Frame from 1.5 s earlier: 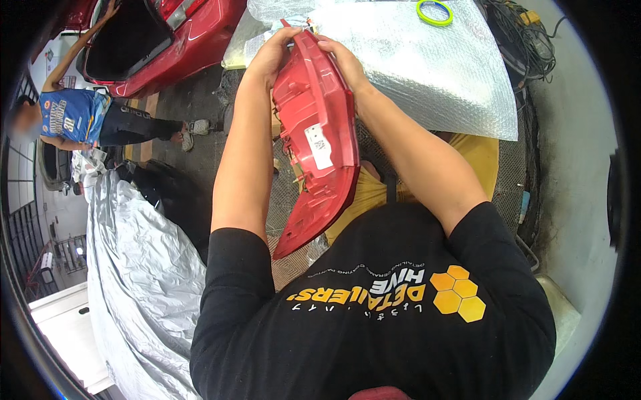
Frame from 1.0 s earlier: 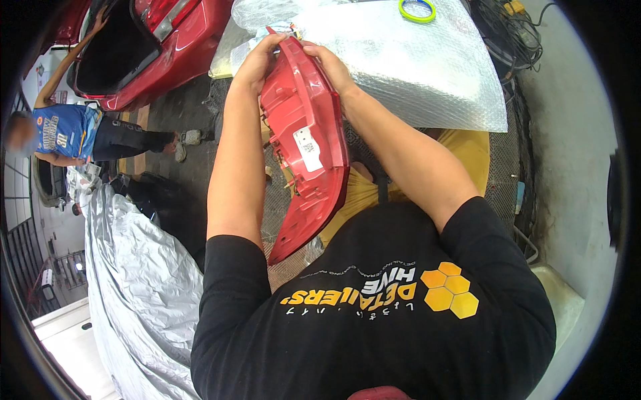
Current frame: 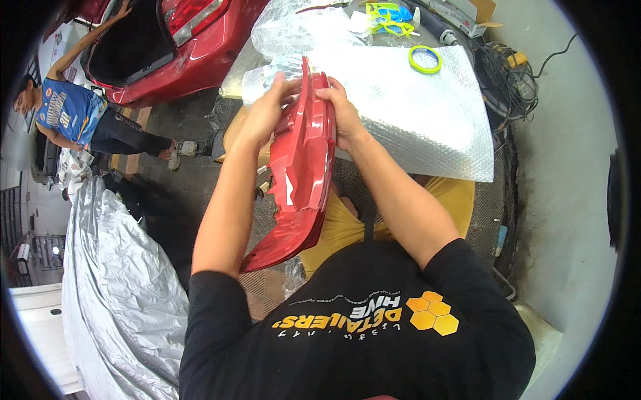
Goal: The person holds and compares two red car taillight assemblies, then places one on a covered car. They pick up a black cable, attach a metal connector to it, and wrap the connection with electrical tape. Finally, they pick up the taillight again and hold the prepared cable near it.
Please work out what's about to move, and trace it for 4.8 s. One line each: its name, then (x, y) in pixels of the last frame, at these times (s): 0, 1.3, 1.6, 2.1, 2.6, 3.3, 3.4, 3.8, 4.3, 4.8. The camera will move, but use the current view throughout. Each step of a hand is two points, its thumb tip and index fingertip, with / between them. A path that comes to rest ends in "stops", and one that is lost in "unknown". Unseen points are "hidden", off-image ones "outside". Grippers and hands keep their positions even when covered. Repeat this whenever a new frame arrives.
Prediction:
red taillight housing with chrome reflector: (298, 160) (318, 153) (317, 153) (323, 157) (320, 143) (304, 137) (297, 135) (285, 131) (291, 128) (306, 136)
red translucent taillight lens cover: (322, 195) (339, 174) (339, 174) (345, 177) (332, 166) (326, 207) (330, 201) (366, 199) (418, 186) (452, 188)
left hand: (279, 76)/(302, 85) (329, 214)/(293, 171) (313, 214)/(287, 182) (307, 216)/(284, 180) (286, 188)/(285, 148) (266, 141)/(268, 125) (253, 132)/(258, 119) (224, 123)/(235, 110) (234, 122)/(244, 109) (242, 142)/(249, 125)
right hand: (320, 92)/(324, 80) (353, 134)/(378, 110) (354, 158)/(380, 117) (346, 187)/(370, 124) (357, 149)/(370, 107) (380, 127)/(384, 105) (386, 126)/(389, 105) (434, 114)/(420, 96) (495, 109)/(469, 94) (530, 119)/(500, 95)

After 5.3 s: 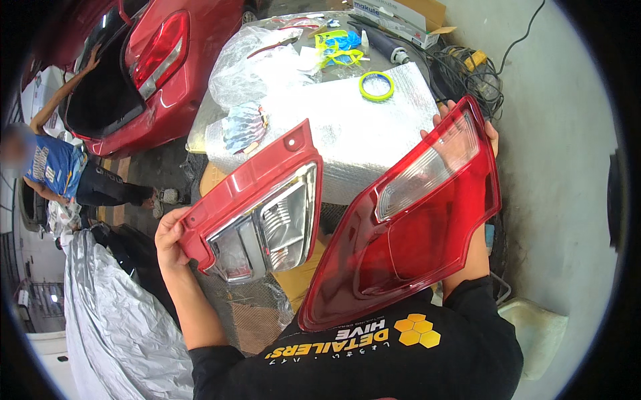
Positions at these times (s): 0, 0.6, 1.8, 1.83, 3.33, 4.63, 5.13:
red taillight housing with chrome reflector: (260, 210) (260, 222) (288, 238) (289, 239) (297, 243) (288, 244) (274, 232)
red translucent taillight lens cover: (411, 222) (417, 223) (444, 220) (445, 220) (441, 213) (435, 226) (402, 230)
left hand: (177, 227)/(188, 209) (184, 234)/(194, 217) (214, 276)/(221, 254) (215, 279)/(222, 256) (224, 288)/(227, 261) (233, 296)/(237, 265) (212, 255)/(221, 234)
right hand: (490, 124)/(451, 104) (494, 123)/(453, 102) (528, 136)/(490, 107) (529, 136)/(491, 107) (511, 131)/(478, 110) (503, 134)/(463, 115) (454, 115)/(419, 109)

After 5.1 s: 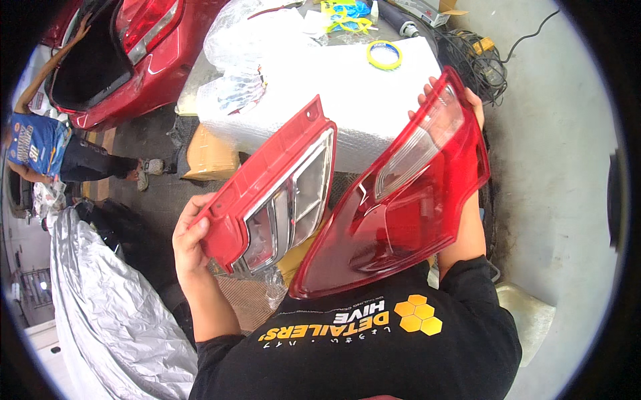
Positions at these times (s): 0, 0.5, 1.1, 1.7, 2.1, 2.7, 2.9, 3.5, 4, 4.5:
red taillight housing with chrome reflector: (275, 195) (264, 197) (264, 196) (267, 193) (255, 191) (245, 201) (247, 197) (250, 197) (255, 149) (247, 187)
red translucent taillight lens cover: (411, 200) (384, 201) (404, 202) (410, 191) (381, 88) (311, 59) (317, 68) stops
left hand: (206, 221)/(215, 197) (211, 186)/(221, 168) (221, 164)/(232, 150) (217, 171)/(230, 154) (201, 208)/(211, 180) (198, 232)/(200, 202) (195, 239)/(197, 204) (186, 265)/(183, 216) (144, 211)/(142, 145) (129, 208)/(146, 171)
right hand: (468, 91)/(433, 81) (410, 81)/(378, 86) (433, 94)/(401, 98) (451, 88)/(419, 89) (483, 67)/(462, 61) (394, 61)/(411, 50) (414, 78)/(412, 63) (340, 185)/(325, 143) (328, 174)/(283, 171) (323, 169)/(271, 182)

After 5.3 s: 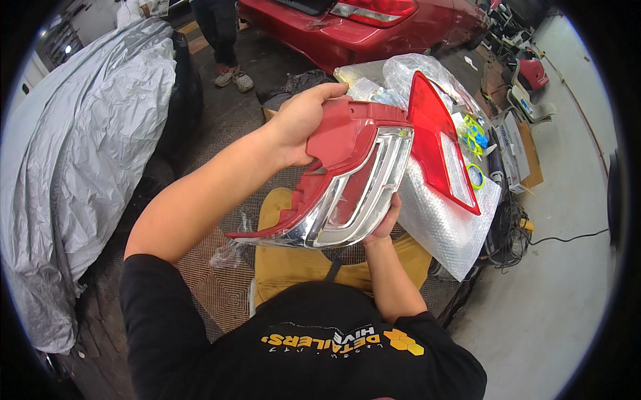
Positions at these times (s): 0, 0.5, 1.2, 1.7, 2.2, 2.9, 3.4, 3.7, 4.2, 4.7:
red taillight housing with chrome reflector: (346, 175) (357, 175) (373, 177) (372, 176) (361, 172) (374, 165) (402, 156) (406, 154) (414, 156) (419, 154)
left hand: (341, 87)/(367, 104) (348, 96)/(373, 112) (361, 108)/(381, 119) (360, 104)/(381, 120) (346, 86)/(373, 107) (362, 70)/(384, 97) (348, 134)/(351, 131) (353, 129)/(365, 122) (350, 139)/(377, 111) (338, 119)/(362, 77)
right hand: (399, 193)/(374, 171) (402, 193)/(381, 171) (418, 209)/(396, 182) (415, 205)/(393, 182) (412, 204)/(389, 181) (423, 202)/(401, 177) (457, 189)/(439, 161) (458, 189)/(442, 162) (459, 191)/(442, 162) (464, 191)/(449, 162)

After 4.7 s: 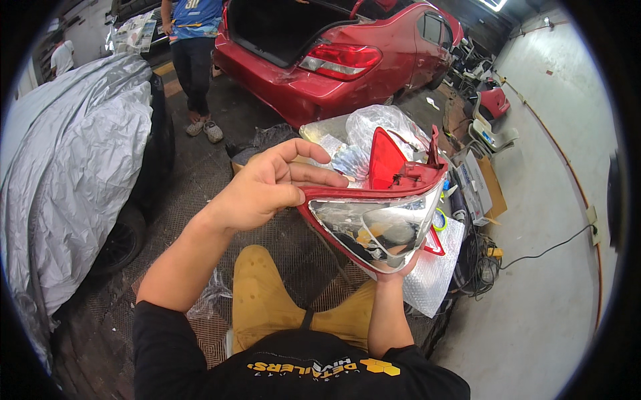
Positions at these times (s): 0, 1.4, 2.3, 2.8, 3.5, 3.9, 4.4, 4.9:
red taillight housing with chrome reflector: (379, 215) (386, 210) (390, 213) (392, 207) (396, 202) (379, 202) (372, 205) (377, 209)
left hand: (304, 198)/(326, 157) (321, 188)/(315, 150) (319, 196)/(309, 164) (324, 203)/(315, 192) (321, 200)/(311, 198) (315, 198)/(306, 201) (304, 200)/(295, 203) (316, 196)/(302, 200)
right hand: (425, 239)/(410, 214) (435, 241)/(419, 215) (438, 243)/(425, 216) (439, 245)/(424, 217) (434, 249)/(419, 219) (419, 252)/(402, 223) (408, 260)/(395, 229) (401, 269)/(390, 236)

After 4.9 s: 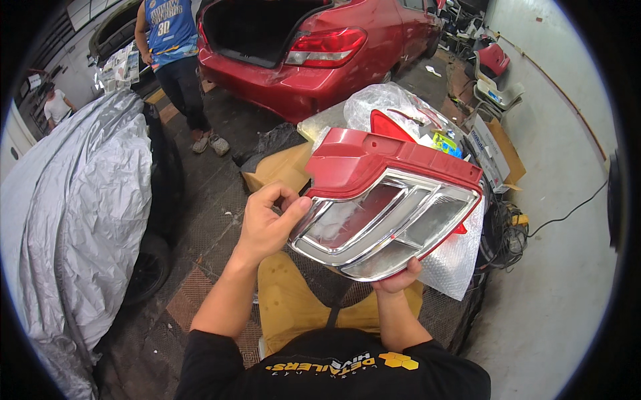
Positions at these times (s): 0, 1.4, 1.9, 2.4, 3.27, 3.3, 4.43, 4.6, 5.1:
red taillight housing with chrome reflector: (379, 202) (378, 220) (362, 225) (357, 226) (345, 220) (344, 220) (308, 241) (304, 244) (304, 248)
left hand: (307, 202)/(296, 208) (302, 222)/(281, 226) (277, 241)/(261, 243) (273, 242)/(259, 244) (267, 240)/(260, 243) (267, 240)/(260, 243) (321, 279)/(312, 262) (316, 284)/(303, 270) (310, 290)/(303, 275)
right hand: (416, 260)/(400, 226) (398, 283)/(389, 247) (376, 289)/(367, 253) (370, 287)/(362, 255) (361, 282)/(365, 235) (360, 282)/(366, 235) (314, 292)/(353, 243) (308, 295)/(350, 247) (305, 300)/(350, 253)

